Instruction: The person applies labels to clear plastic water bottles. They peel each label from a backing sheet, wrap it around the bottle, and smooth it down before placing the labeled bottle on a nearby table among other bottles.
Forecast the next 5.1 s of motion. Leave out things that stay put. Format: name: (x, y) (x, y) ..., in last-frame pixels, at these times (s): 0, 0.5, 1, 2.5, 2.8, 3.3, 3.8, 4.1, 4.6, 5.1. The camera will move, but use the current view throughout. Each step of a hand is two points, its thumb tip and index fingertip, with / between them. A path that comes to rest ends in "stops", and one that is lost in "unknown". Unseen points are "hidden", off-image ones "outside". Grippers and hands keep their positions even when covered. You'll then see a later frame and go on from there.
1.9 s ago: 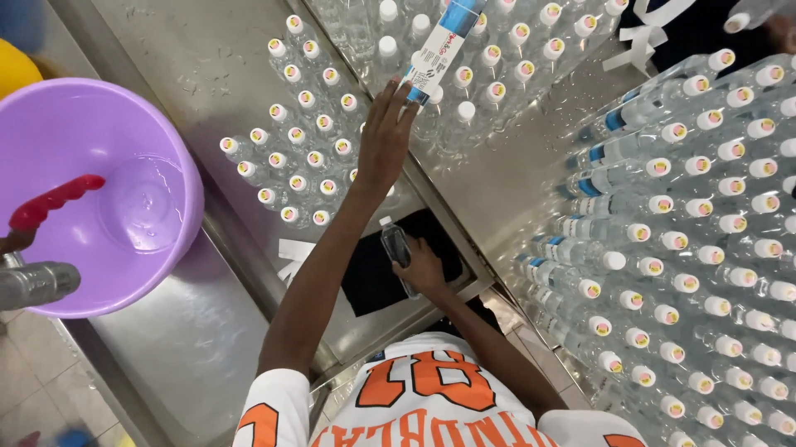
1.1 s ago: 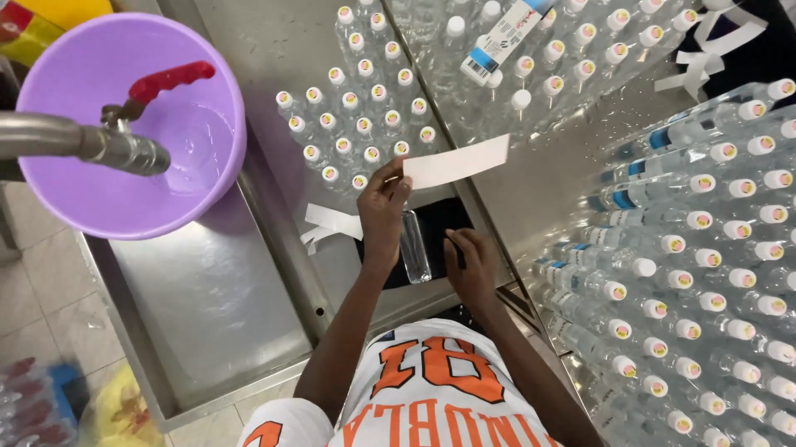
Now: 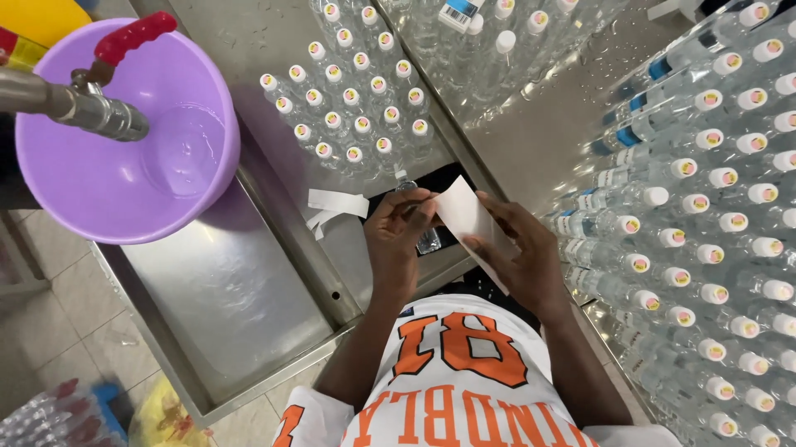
blue and white bottle label: (470, 219) (477, 225) (482, 212) (492, 241) (489, 241) (485, 231) (487, 227) (477, 234) (481, 226) (483, 248)
left hand: (430, 204)/(425, 194) (425, 200)/(424, 193) (449, 211)/(445, 195) (482, 214)/(478, 198) (478, 214)/(475, 198) (474, 210)/(477, 193) (477, 209)/(480, 191) (481, 209)/(486, 189) (484, 206)/(486, 187) (481, 207)/(476, 163)
right hand: (466, 240)/(482, 199) (554, 226)/(541, 242) (477, 227)/(499, 191) (483, 210)/(475, 198) (488, 208)/(476, 202) (500, 191)/(487, 197) (510, 192)/(493, 198) (491, 200)/(487, 194) (492, 198)/(491, 192) (483, 210)/(491, 182)

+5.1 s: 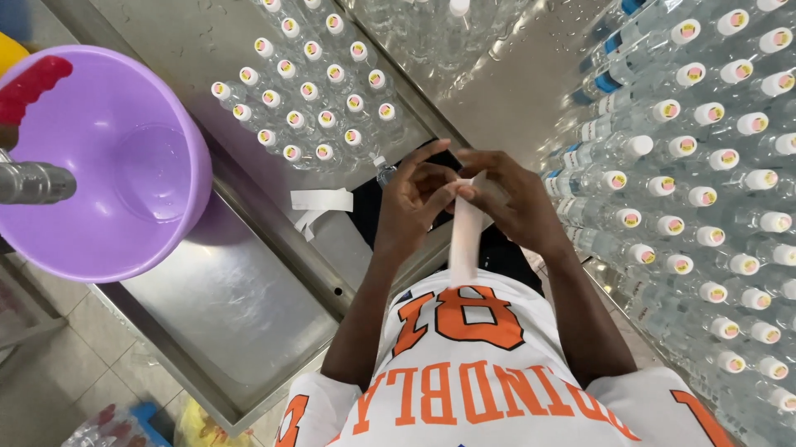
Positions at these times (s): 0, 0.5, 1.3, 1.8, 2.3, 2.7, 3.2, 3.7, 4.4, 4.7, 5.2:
blue and white bottle label: (466, 230) (469, 173) (454, 204) (451, 197) (421, 195) (444, 206) (425, 192) (432, 173) (454, 165) (437, 173) (440, 188)
white backing paper strip: hidden hidden hidden hidden hidden hidden (382, 189) (356, 200) (317, 200) stops
left hand: (458, 187)/(446, 141) (428, 186)/(410, 165) (437, 200)/(430, 183) (409, 189)/(411, 164) (421, 186)/(406, 157) (442, 201)/(435, 181) (356, 189)/(382, 195) (309, 206)/(331, 212) (309, 205)/(303, 198) (413, 175)/(411, 165) (429, 173)/(433, 162)
right hand: (460, 190)/(465, 159) (530, 138)/(549, 130) (439, 213)/(441, 188) (493, 168)/(489, 171) (444, 176)/(440, 175) (439, 186)/(436, 189) (457, 186)/(447, 188) (496, 159)/(482, 163) (494, 153)/(482, 151) (472, 166)/(459, 158) (460, 179)/(445, 168)

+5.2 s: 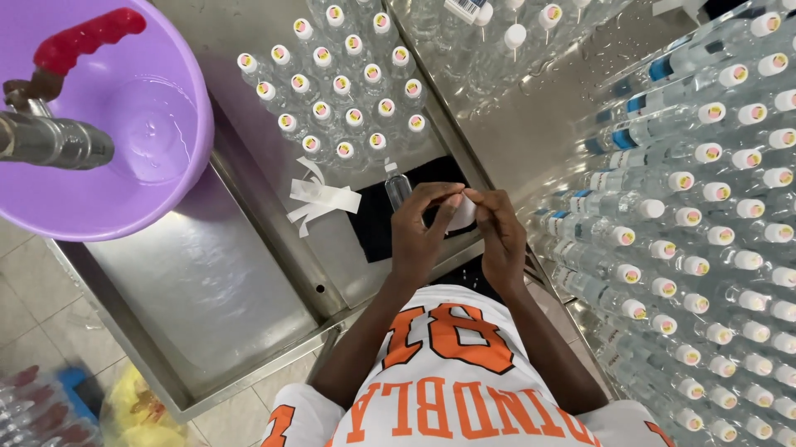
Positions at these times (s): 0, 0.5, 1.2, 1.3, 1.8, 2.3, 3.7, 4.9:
blue and white bottle label: (461, 212) (467, 217) (492, 201) (519, 199) (493, 205) (458, 200) (408, 229) (410, 233)
thin white backing paper scrap: hidden hidden (348, 197) (306, 204) hidden hidden hidden hidden
left hand: (456, 196)/(461, 187) (458, 199)/(462, 196) (303, 189)/(308, 189) (280, 197)/(287, 196) (287, 206)/(277, 181) (450, 238)/(431, 205) (386, 236)/(381, 235) (389, 243)/(385, 244)
right hand: (481, 207)/(468, 193) (484, 212)/(466, 199) (556, 205)/(553, 183) (571, 206)/(571, 182) (533, 209)/(529, 190) (482, 200)/(474, 185) (425, 223)/(427, 223) (428, 227)/(430, 228)

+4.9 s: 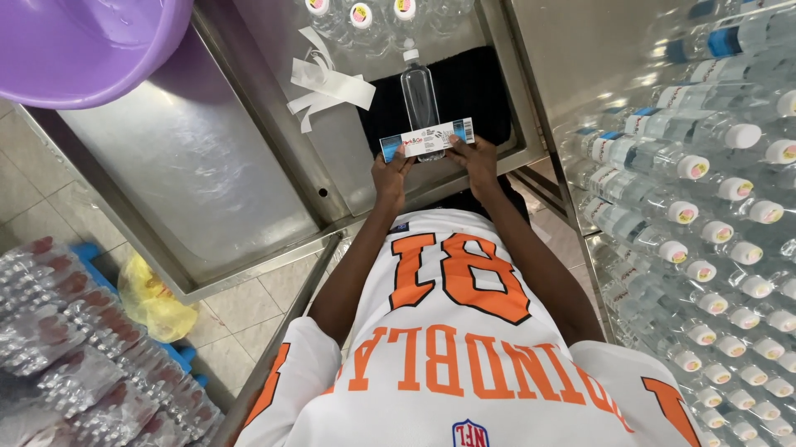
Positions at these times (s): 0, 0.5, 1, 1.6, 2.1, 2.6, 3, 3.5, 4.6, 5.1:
clear plastic water bottle: (422, 106) (422, 106) (422, 107) (417, 113) (446, 110) (571, 113) (683, 136) (711, 163) outside hidden
blue and white bottle label: (427, 139) (426, 138) (429, 135) (461, 105) (475, 119) (460, 94) (531, 80) (567, 148) (706, 41) hidden
left hand: (401, 148)/(397, 148) (406, 140)/(402, 147) (409, 143)/(404, 149) (385, 68)/(385, 67) (457, 68)/(420, 56) (566, 128)/(547, 25) (578, 180)/(557, 104) (573, 158)/(575, 122) (528, 123)/(520, 75) (519, 111)/(516, 74)
right hand: (448, 133)/(450, 135) (441, 132)/(442, 139) (426, 136)/(460, 123) (462, 155)/(486, 118) (467, 133)/(476, 86) (510, 148)/(611, 38) (689, 107)/(693, 97) (697, 161)/(712, 143) (738, 71)/(768, 43) (717, 35)/outside

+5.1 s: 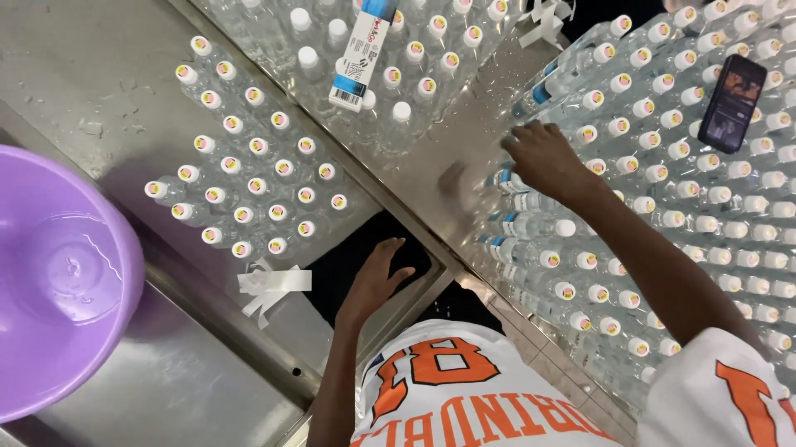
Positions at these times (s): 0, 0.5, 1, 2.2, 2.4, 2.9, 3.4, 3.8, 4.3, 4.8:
clear plastic water bottle: (419, 107) (427, 129) (427, 220) (356, 264) (363, 251) (359, 271) (366, 295) stops
blue and white bottle label: (362, 52) (362, 52) (362, 52) (362, 52) (362, 52) (360, 46) (361, 95) (403, 214) (443, 259) (448, 268)
left hand: (414, 267)/(403, 238) (374, 270)/(368, 245) (323, 273)/(318, 253) (337, 208)/(340, 190) (335, 137)/(343, 103) (337, 109)/(339, 96) (315, 139)/(309, 126) (371, 215)/(356, 189) (424, 261)/(413, 240) (420, 258)/(420, 250)
right hand: (518, 167)/(504, 146) (432, 129)/(431, 104) (422, 180)/(433, 167) (348, 274)/(363, 248) (353, 261)/(367, 247) (347, 272)/(356, 246) (403, 226)/(393, 227) (425, 234)/(413, 209) (426, 268)/(443, 238) (430, 275)/(444, 243)

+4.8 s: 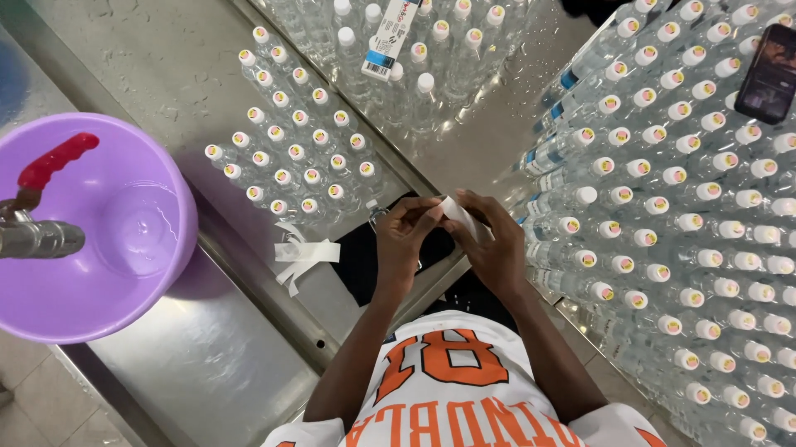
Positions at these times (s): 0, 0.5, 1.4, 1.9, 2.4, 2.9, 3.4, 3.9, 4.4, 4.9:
blue and white bottle label: (463, 217) (466, 220) (468, 228) (462, 201) (449, 214) (446, 221) (454, 217) (463, 221) (464, 231) (484, 238)
left hand: (437, 208)/(438, 203) (445, 209)/(446, 208) (460, 217)/(440, 178) (428, 215)/(417, 196) (427, 219)/(423, 209) (433, 216)/(431, 211) (442, 222)/(439, 209) (450, 226)/(448, 216) (449, 221)/(445, 212) (462, 232)/(455, 223)
right hand: (445, 223)/(460, 193) (452, 231)/(465, 204) (480, 204)/(483, 196) (461, 221)/(474, 195) (440, 225)/(451, 193) (440, 231)/(436, 219) (452, 222)/(455, 201) (461, 227)/(467, 205) (455, 233)/(459, 215) (476, 240)/(481, 215)

